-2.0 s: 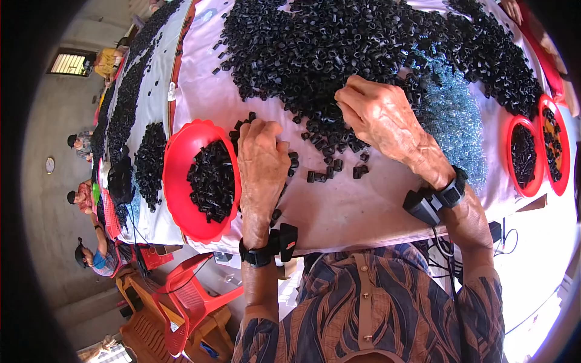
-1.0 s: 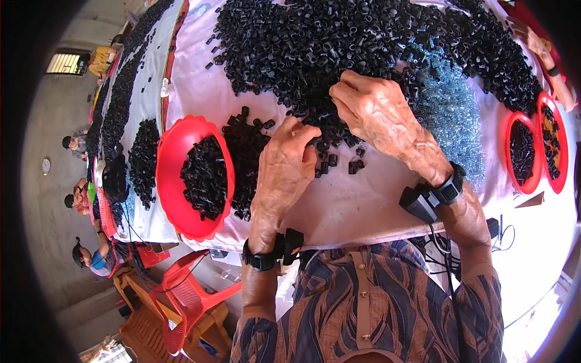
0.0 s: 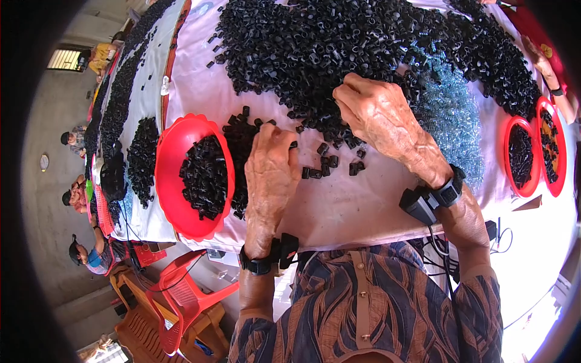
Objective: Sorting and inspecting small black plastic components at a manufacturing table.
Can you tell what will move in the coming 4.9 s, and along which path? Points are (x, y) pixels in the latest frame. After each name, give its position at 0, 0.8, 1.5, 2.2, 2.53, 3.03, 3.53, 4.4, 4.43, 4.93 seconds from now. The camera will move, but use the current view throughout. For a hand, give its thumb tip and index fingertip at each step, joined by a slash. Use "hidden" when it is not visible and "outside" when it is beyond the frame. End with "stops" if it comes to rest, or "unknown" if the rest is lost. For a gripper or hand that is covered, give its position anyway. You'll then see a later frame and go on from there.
small cluster of black plastic caps: (313, 172) (313, 172) hidden hidden (281, 152) hidden hidden hidden hidden hidden
left hand: (291, 151)/(294, 138) (320, 186)/(309, 167) (301, 154)/(313, 146) (320, 155)/(323, 147) (268, 153)/(269, 143) (318, 175)/(322, 157) (335, 181)/(335, 172) (298, 154)/(298, 138) (296, 153)/(297, 138) (271, 137)/(268, 121)

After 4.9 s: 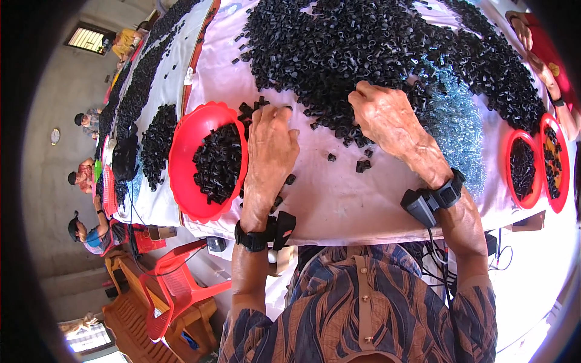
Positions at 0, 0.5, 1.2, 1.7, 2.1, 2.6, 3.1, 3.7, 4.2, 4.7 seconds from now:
left hand: (288, 131)/(286, 116) (321, 121)/(315, 106) (303, 98)/(307, 91) (296, 111)/(300, 96) (317, 119)/(318, 109) (321, 134)/(324, 124) (332, 128)/(332, 123) (337, 125)/(341, 123) (336, 125)/(336, 120) (344, 142)/(347, 132)
right hand: (365, 113)/(364, 107) (367, 106)/(366, 98) (358, 113)/(362, 111) (365, 108)/(369, 109) (365, 107)/(364, 104) (367, 106)/(362, 102) (386, 140)/(385, 140) (393, 131)/(389, 130) (373, 141)/(373, 136) (369, 142)/(369, 134)

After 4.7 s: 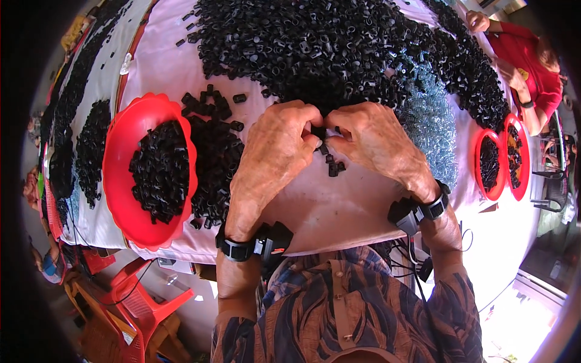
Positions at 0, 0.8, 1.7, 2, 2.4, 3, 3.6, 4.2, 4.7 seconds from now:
small black plastic cap: (319, 132) (315, 110) (334, 104) (332, 101) (321, 94) (302, 81) (307, 81) (309, 84) (310, 87)
left hand: (312, 140)/(315, 129) (313, 119)/(313, 105) (330, 111)/(329, 101) (329, 107)/(329, 97) (318, 97)/(317, 84) (301, 86)/(301, 72) (307, 86)/(306, 73) unknown
right hand: (340, 140)/(339, 131) (346, 124)/(347, 115) (345, 105)/(345, 97) (343, 104)/(344, 97) (342, 100)/(343, 91) (329, 149)/(331, 145) (330, 153)/(331, 149) (329, 149)/(331, 145) (323, 157)/(324, 149)

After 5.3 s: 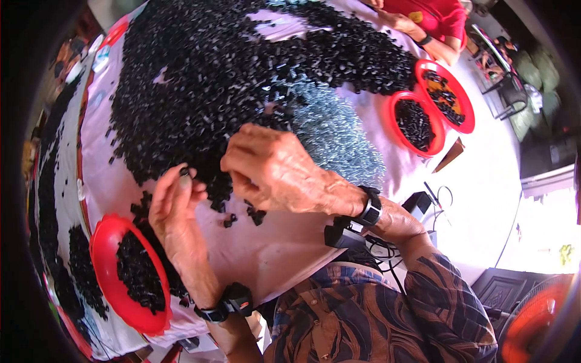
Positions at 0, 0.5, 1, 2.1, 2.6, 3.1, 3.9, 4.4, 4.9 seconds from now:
small black plastic cap: (185, 172) (181, 176) (186, 171) (191, 169) (202, 171) (221, 173) stops
left hand: (183, 179)/(178, 164) (176, 183)/(175, 169) (185, 175)/(183, 165) (192, 173)/(189, 163) (203, 176)/(199, 165) (219, 179)/(217, 168) stops
right hand: (241, 175)/(242, 169) (417, 111)/(419, 107) (287, 143)/(285, 142) (255, 211)/(245, 207) (230, 164)/(221, 156) (226, 164)/(220, 158) (229, 167)/(221, 160) (227, 166)/(228, 162) (224, 166)/(220, 163)

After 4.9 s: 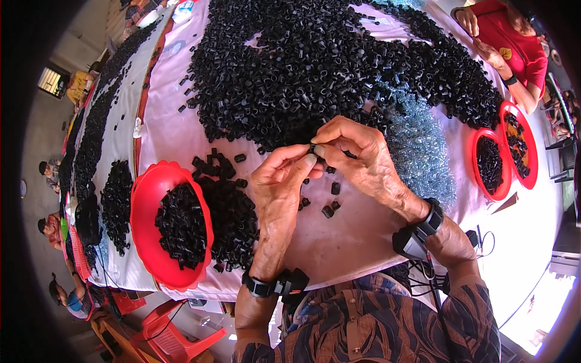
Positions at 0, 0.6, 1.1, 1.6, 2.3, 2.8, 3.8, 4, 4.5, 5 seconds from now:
small black plastic cap: hidden hidden hidden hidden hidden hidden (296, 187) (283, 173) (280, 156) (280, 157)
left hand: (308, 158)/(309, 147) (305, 158)/(307, 149) (308, 160)/(311, 153) (300, 151)/(310, 151) (311, 156)/(309, 149) (178, 210)/(172, 197) (290, 193)/(293, 184) (274, 183)/(286, 160) (276, 162)/(275, 143) (276, 160)/(277, 147)
right hand: (320, 148)/(317, 144) (319, 161)/(318, 145) (318, 171)/(320, 149) (315, 170)/(321, 148) (319, 169)/(319, 148) (326, 168)/(320, 163) (332, 171)/(325, 167) (326, 185)/(319, 182) (323, 177)/(324, 169) (333, 171)/(334, 170)

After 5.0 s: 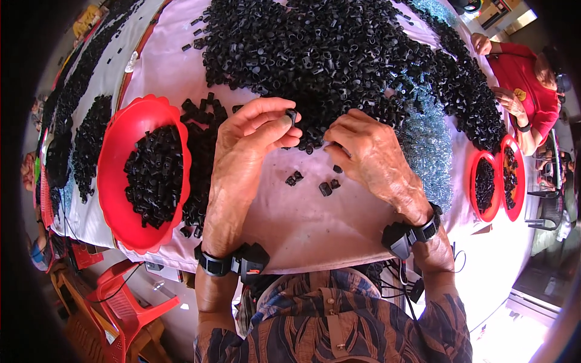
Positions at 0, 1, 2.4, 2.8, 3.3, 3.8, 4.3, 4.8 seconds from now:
small black plastic cap: (291, 115) (321, 135) (317, 139) (315, 146) (314, 135) (318, 135) (324, 136) (323, 134)
left hand: (287, 118)/(290, 105) (319, 142)/(318, 133) (313, 144)/(312, 138) (314, 149)/(312, 141) (312, 143)/(314, 128) (315, 144)/(314, 131) (321, 146)/(320, 132) (320, 143)/(316, 130)
right hand: (339, 148)/(342, 146) (332, 135)/(330, 127) (326, 140)/(325, 137) (334, 143)/(329, 132) (335, 131)/(333, 123) (330, 132)/(331, 128) (332, 136)/(334, 133) (334, 130)/(335, 130)

